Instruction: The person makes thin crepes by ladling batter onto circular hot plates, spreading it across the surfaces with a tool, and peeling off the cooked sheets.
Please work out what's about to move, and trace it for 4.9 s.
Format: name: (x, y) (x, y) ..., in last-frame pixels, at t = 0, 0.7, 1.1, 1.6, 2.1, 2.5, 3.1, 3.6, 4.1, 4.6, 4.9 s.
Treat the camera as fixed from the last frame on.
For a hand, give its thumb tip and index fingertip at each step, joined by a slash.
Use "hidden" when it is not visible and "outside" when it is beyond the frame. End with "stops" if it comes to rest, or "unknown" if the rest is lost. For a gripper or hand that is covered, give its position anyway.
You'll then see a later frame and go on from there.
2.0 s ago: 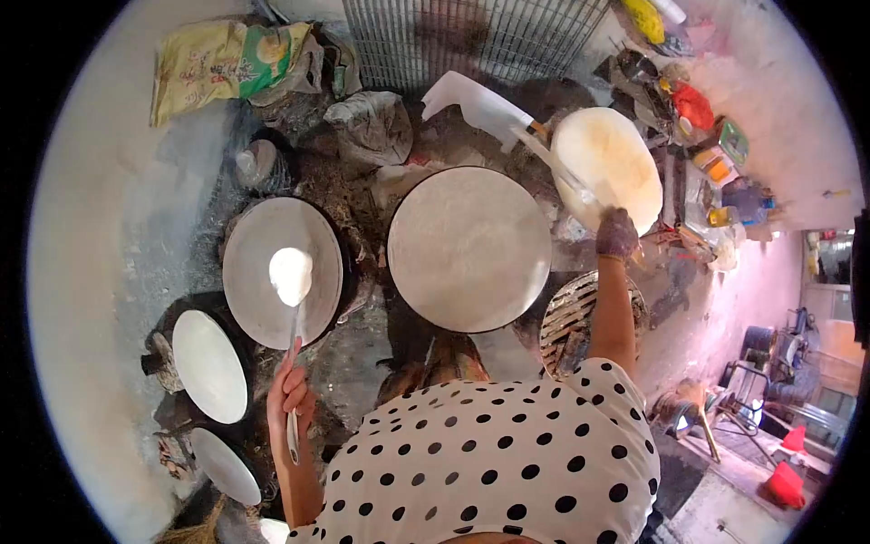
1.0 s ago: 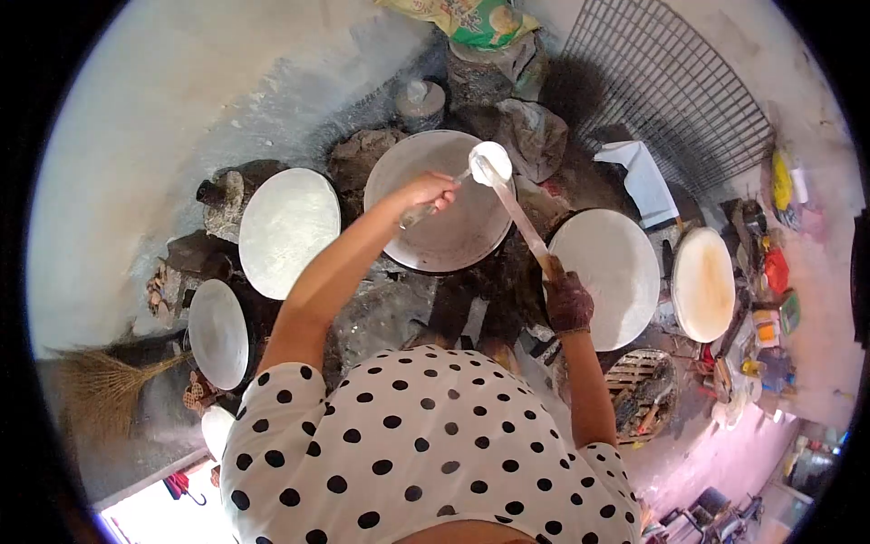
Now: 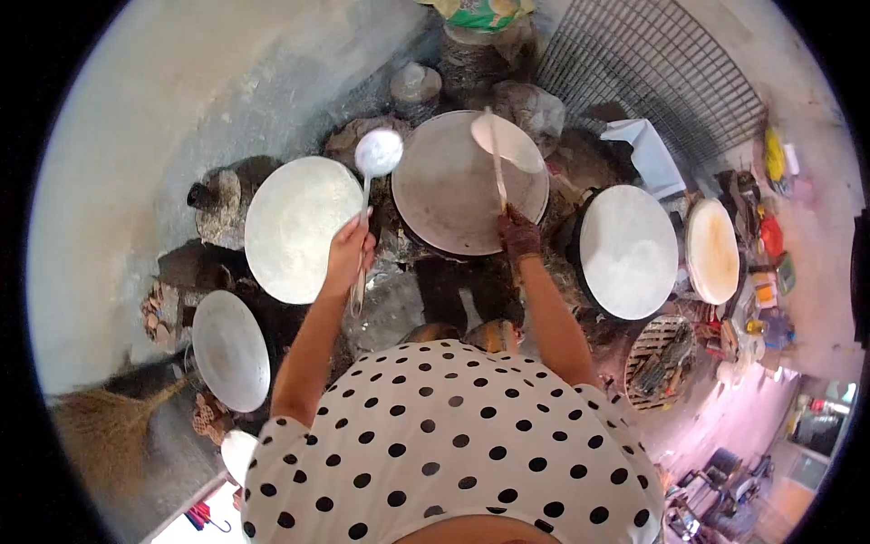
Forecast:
metal ladle: (366, 197) (342, 265) (360, 288) (378, 306) (381, 306) (388, 311) (407, 346) (390, 382) (367, 413) (383, 394) (399, 374)
long wooden spreader: (498, 166) (517, 158) (505, 149) (476, 158) (465, 183) (469, 194) (473, 204) (420, 219) (429, 236) (457, 252) (530, 214)
left hand: (364, 223)/(370, 210) (350, 295)/(356, 282) (372, 319)/(375, 304) (391, 337)/(392, 321) (395, 335)/(396, 320) (404, 342)/(403, 328) (422, 371)/(424, 359) (402, 406)/(403, 391) (378, 438)/(381, 423) (393, 420)/(396, 405) (409, 401)/(412, 385)
right hand: (506, 223)/(514, 210) (531, 205)/(535, 192) (530, 195)/(527, 181) (518, 187)/(515, 176) (520, 194)/(512, 181) (528, 193)/(517, 183) (533, 205)/(521, 190) (446, 270)/(454, 267) (449, 276)/(452, 285) (489, 289)/(490, 294) (539, 259)/(541, 268)

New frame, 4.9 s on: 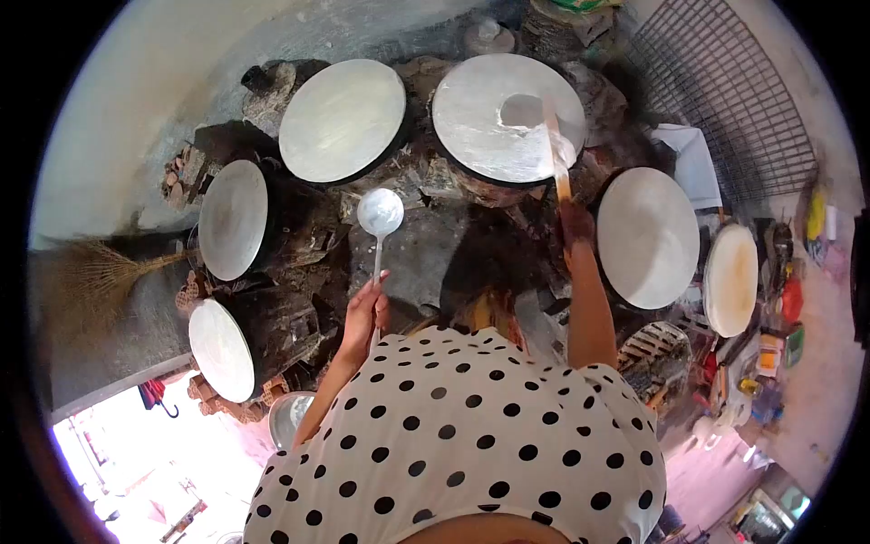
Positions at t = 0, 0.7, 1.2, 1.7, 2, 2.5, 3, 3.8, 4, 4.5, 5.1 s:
metal ladle: (378, 256) (397, 226) (389, 232) (394, 236) (397, 232) (464, 150) (442, 166) (272, 375) (267, 399) (309, 407) (313, 407)
long wooden spreader: (559, 159) (563, 155) (570, 149) (541, 126) (535, 142) (557, 158) (491, 171) (370, 176) (319, 252) (302, 246) (306, 246)
left hand: (377, 285)/(387, 274) (391, 258)/(403, 248) (385, 264)/(396, 253) (389, 267)/(400, 256) (395, 263)/(405, 252) (468, 162)/(470, 177) (434, 181)/(449, 176) (285, 396)/(286, 379) (284, 415)/(284, 399) (322, 417)/(321, 404) (326, 414)/(324, 402)
right hand: (556, 205)/(556, 217) (557, 201)/(565, 188) (529, 182)/(531, 175) (544, 169)/(547, 162) (558, 191)/(559, 180) (549, 225)/(551, 214) (522, 197)/(521, 185) (386, 208)/(378, 190) (348, 245)/(339, 235) (320, 234)/(319, 229) (323, 237)/(325, 228)

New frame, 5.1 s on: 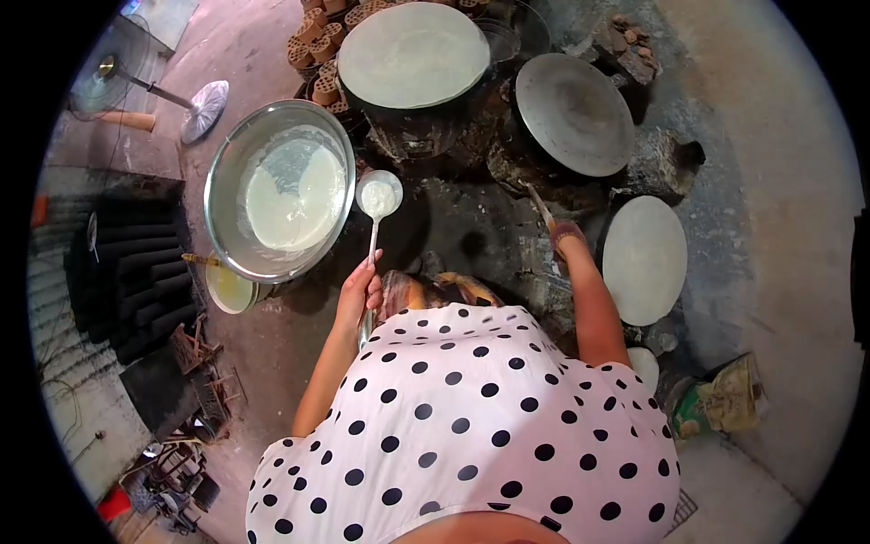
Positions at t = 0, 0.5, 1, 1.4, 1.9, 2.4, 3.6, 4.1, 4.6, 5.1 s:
metal ladle: (374, 239) (365, 253) (359, 253) (312, 259) (254, 237) (247, 241) (76, 280) (196, 241) (294, 136) (583, 95)
long wooden spreader: (541, 208) (538, 206) (530, 202) (495, 209) (309, 205) (301, 231) (120, 173) (231, 170) (379, 143) (620, 208)
left hand: (371, 266)/(381, 253) (363, 277)/(373, 263) (358, 277)/(367, 262) (305, 274)/(313, 260) (255, 238)/(262, 236) (243, 252)/(248, 251) (85, 293)/(86, 269) (194, 253)/(203, 239) (290, 155)/(304, 143) (573, 104)/(579, 109)
right hand: (550, 237)/(556, 235) (546, 227)/(552, 230) (539, 225)/(544, 222) (520, 243)/(525, 238) (331, 216)/(331, 206) (322, 244)/(324, 234) (183, 169)/(158, 157) (289, 186)/(282, 166) (431, 211)/(430, 179) (599, 269)/(610, 263)

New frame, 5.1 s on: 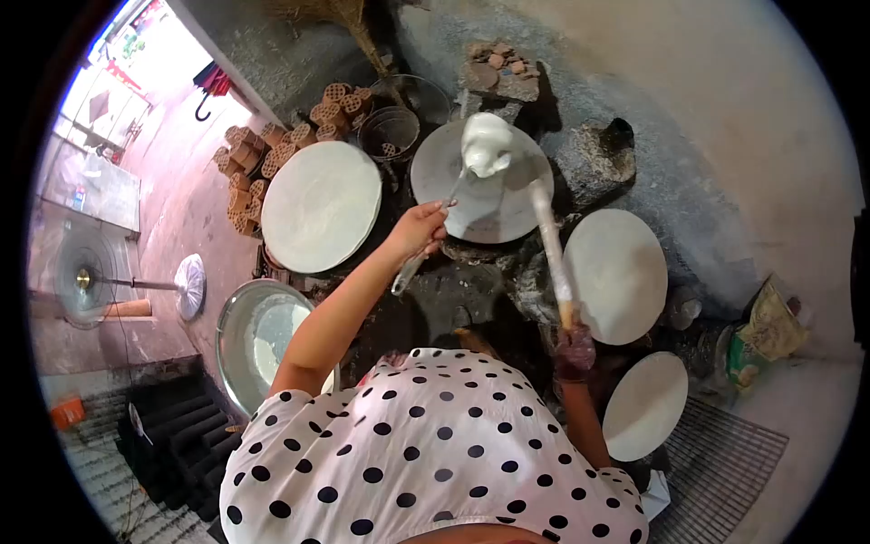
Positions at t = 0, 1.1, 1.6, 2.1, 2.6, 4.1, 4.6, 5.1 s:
metal ladle: (453, 194) (416, 160) (385, 220) (379, 228) (381, 241) (381, 256) (381, 283) (368, 292)
long wooden spreader: (555, 258) (535, 203) (519, 179) (519, 164) (513, 163) (498, 158) (482, 188) (513, 214)
left hand: (446, 212)/(457, 210) (415, 182)/(421, 170) (377, 243)/(389, 236) (372, 251)/(385, 243) (375, 263)/(387, 255) (378, 277)/(389, 269) (381, 306)/(389, 296) (367, 318)/(376, 305)
right hand: (559, 327)/(567, 316) (510, 236)/(522, 232) (510, 209)/(522, 204) (522, 202)/(530, 195) (524, 196)/(529, 185) (527, 197)/(525, 184) (534, 200)/(526, 186) (562, 236)/(554, 220)

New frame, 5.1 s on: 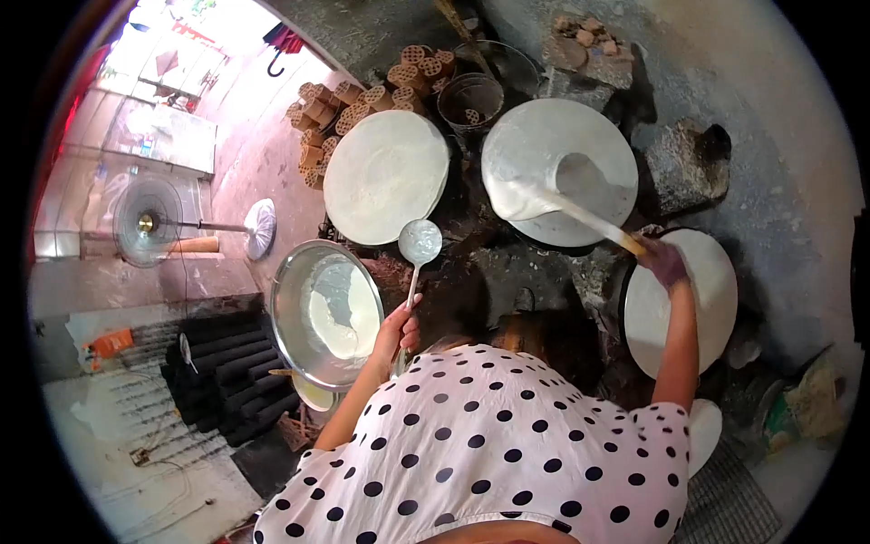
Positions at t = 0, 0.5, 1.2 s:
metal ladle: (413, 283) (380, 301) (377, 299)
long wooden spreader: (587, 218) (526, 219) (571, 244)
left hand: (407, 309)/(420, 297) (373, 323)/(388, 313) (368, 322)/(384, 313)
right hand: (635, 253)/(630, 233) (514, 265)/(515, 271) (564, 287)/(558, 301)

